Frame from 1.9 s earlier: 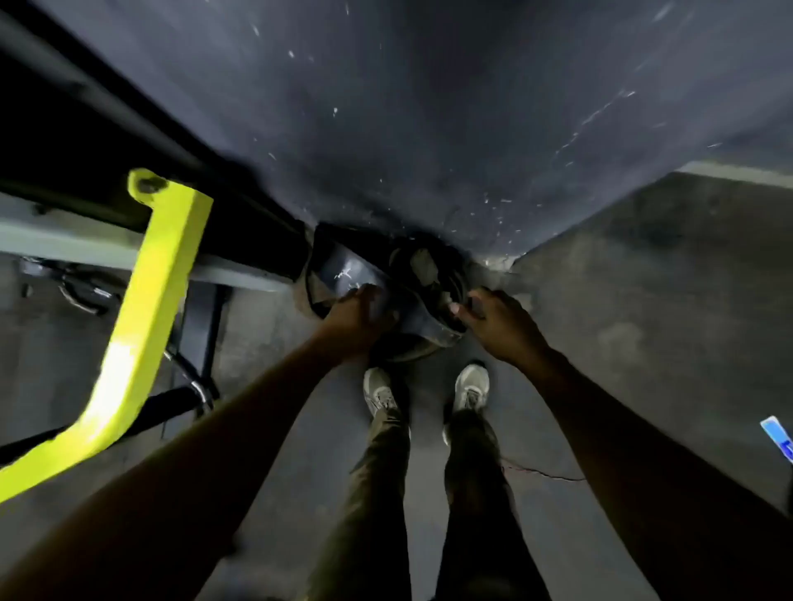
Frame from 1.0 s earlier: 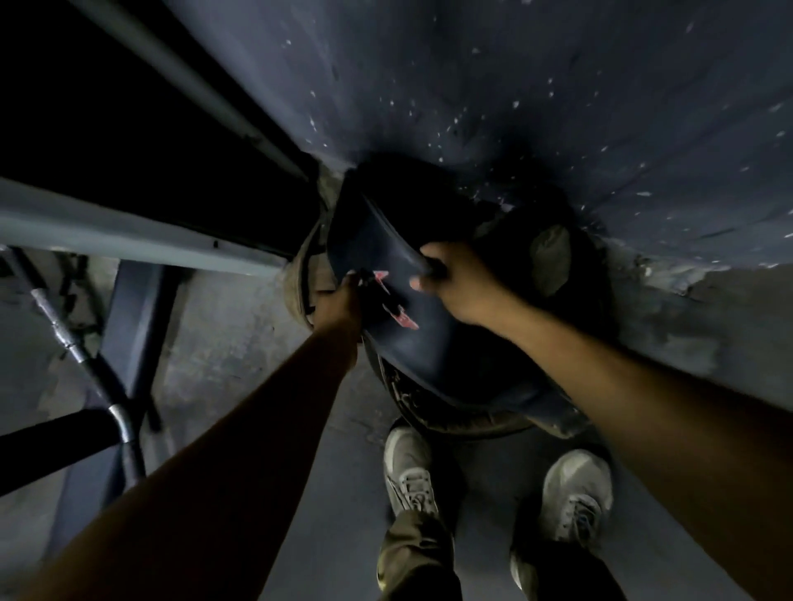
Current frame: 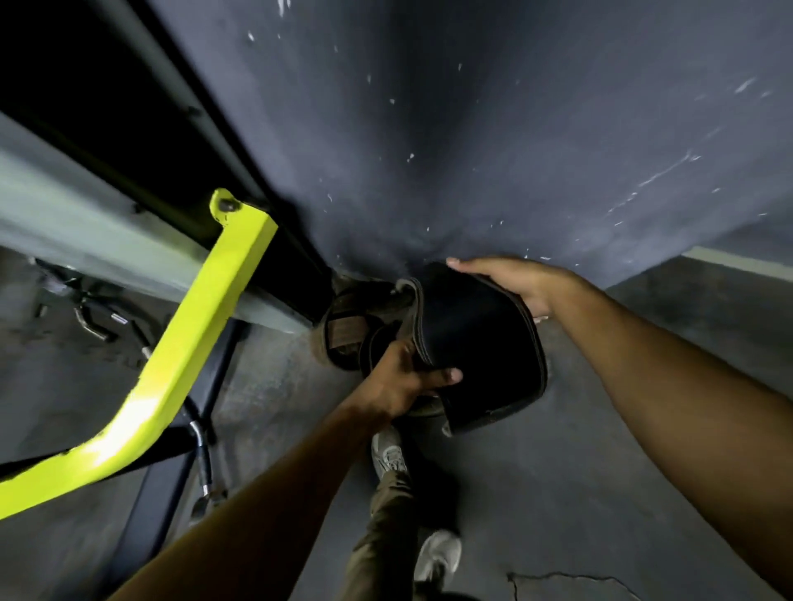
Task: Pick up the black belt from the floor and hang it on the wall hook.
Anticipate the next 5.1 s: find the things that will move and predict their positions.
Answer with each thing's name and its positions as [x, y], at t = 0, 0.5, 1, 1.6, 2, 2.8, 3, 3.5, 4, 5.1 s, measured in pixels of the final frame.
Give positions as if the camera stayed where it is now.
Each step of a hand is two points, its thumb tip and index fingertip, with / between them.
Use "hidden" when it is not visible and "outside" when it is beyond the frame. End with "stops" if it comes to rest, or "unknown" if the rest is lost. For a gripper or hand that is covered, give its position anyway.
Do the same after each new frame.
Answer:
black leather weightlifting belt: [481, 347] [700, 450] hidden hidden hidden hidden hidden hidden hidden hidden
left hand: [455, 380]/[454, 341] [531, 262]/[597, 357] unknown
right hand: [444, 267]/[443, 288] [774, 497]/[771, 438] unknown

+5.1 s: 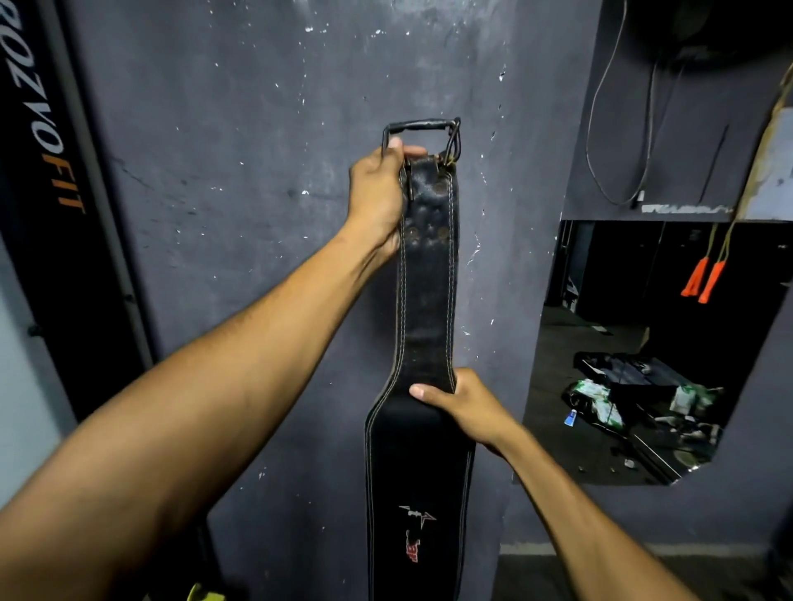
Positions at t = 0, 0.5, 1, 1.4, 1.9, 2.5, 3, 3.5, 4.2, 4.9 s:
black leather weightlifting belt: [418, 508] [387, 478] [392, 431] [420, 335] [447, 295] [405, 325] [419, 351] [444, 346] [445, 339] [428, 338]
left hand: [395, 149]/[421, 162] [370, 118]/[395, 134] [368, 103]/[393, 119] outside/[421, 60] outside/[443, 7] [429, 34]/[438, 66] [429, 153]/[411, 189] [417, 287]/[423, 280] [402, 418]/[407, 408] [419, 572]/[414, 557]
right hand: [413, 388]/[407, 378] [395, 430]/[395, 410] [420, 114]/[431, 92] [460, 18]/outside outside [449, 37]/[444, 81] [437, 164]/[446, 198] [449, 281]/[447, 273] [433, 405]/[433, 394] [447, 589]/[451, 566]

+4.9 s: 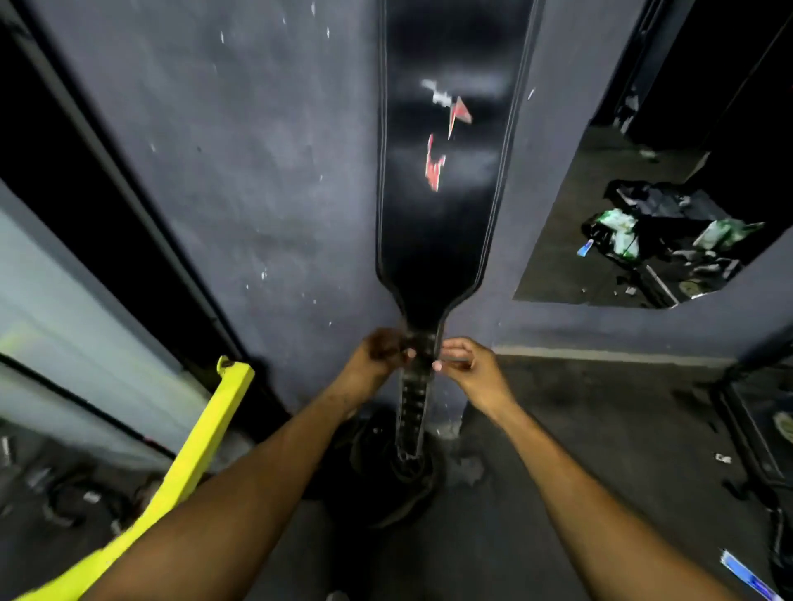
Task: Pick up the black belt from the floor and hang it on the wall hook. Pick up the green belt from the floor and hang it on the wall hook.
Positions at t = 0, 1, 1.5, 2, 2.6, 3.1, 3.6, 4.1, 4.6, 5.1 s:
black leather weightlifting belt: [446, 136] [469, 94] stops
green suede belt: hidden [367, 411] [381, 431] [381, 427] [355, 375] [348, 338] [344, 277] [329, 228] [329, 198] [311, 194]
left hand: [411, 356]/[407, 345] [359, 433]/[353, 439] [372, 444]/[371, 444] [384, 438]/[371, 434] [353, 362]/[353, 363] [343, 278]/[355, 295] [328, 244]/[338, 217] [313, 154]/[315, 138] [297, 66]/[304, 79] [266, 55]/[292, 91]
right hand: [437, 371]/[443, 354] [383, 435]/[387, 435] [386, 439]/[386, 442] [389, 435]/[393, 437] [381, 358]/[377, 354] [380, 307]/[345, 274] [390, 224]/[374, 227] [361, 179]/[343, 190] [346, 186]/[355, 70] [329, 89]/[358, 90]

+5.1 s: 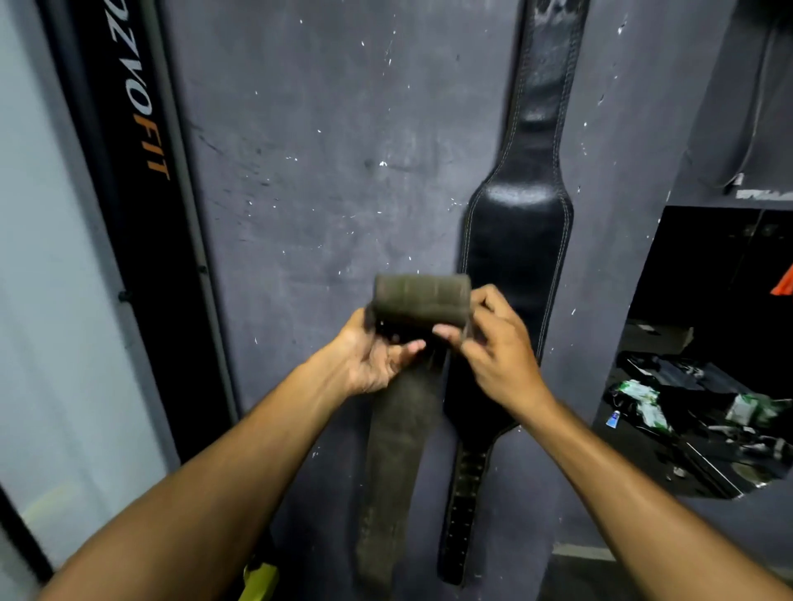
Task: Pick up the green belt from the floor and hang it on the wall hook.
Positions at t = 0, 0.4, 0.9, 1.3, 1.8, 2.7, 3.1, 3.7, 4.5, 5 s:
green suede belt: [409, 397] [436, 441] [458, 431] [460, 440] [424, 419] [409, 396] [430, 397] [447, 380] [442, 372] [434, 420]
left hand: [391, 301]/[412, 326] [421, 303]/[398, 262] [444, 224]/[445, 245] [443, 231]/[447, 256] [400, 201]/[417, 233] [417, 243]/[406, 239] [440, 247]/[441, 270] [447, 350]/[455, 348] [423, 454]/[429, 437] [404, 176]/[430, 199]
right hand: [441, 327]/[461, 326] [470, 253]/[467, 268] [469, 258]/[477, 235] [476, 255]/[468, 269] [444, 262]/[442, 263] [459, 236]/[459, 239] [450, 216]/[460, 208] [472, 137]/[488, 132] [473, 111]/[492, 110] [425, 176]/[448, 180]

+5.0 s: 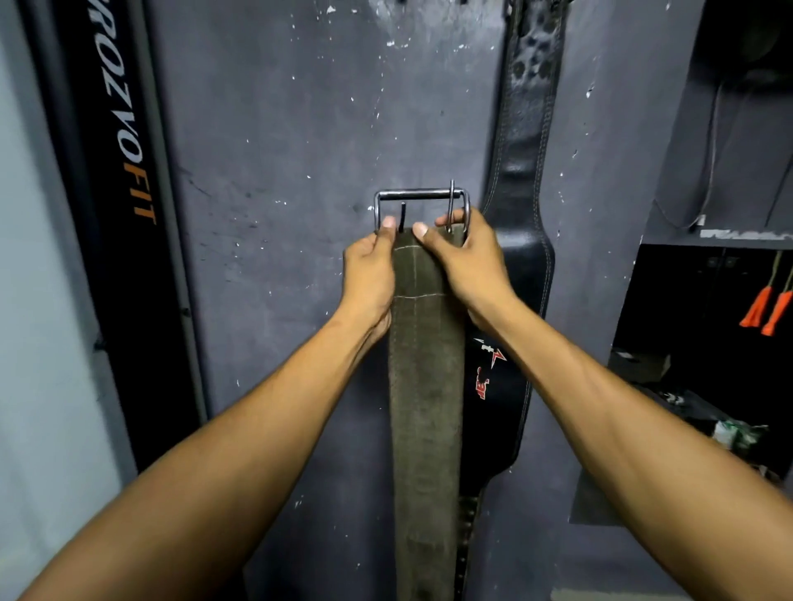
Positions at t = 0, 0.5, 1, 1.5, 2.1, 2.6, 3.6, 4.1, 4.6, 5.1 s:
green suede belt: [426, 471] [432, 474] [410, 445] [423, 448] [439, 349] [452, 241] [438, 295] [439, 321] [448, 335] [455, 348]
left hand: [393, 223]/[419, 245] [402, 210]/[424, 236] [382, 167]/[394, 200] [377, 172]/[394, 200] [413, 138]/[423, 124] outside [445, 103]/[448, 125] [441, 235]/[455, 249] [433, 419]/[439, 406] [436, 559]/[438, 529]
right hand: [414, 225]/[436, 227] [431, 331]/[426, 321] [394, 453]/[395, 442] [411, 430]/[410, 414] [464, 127]/[496, 89] outside [469, 102]/[464, 125] [462, 232]/[447, 249] [445, 399]/[442, 395] [443, 532]/[438, 523]

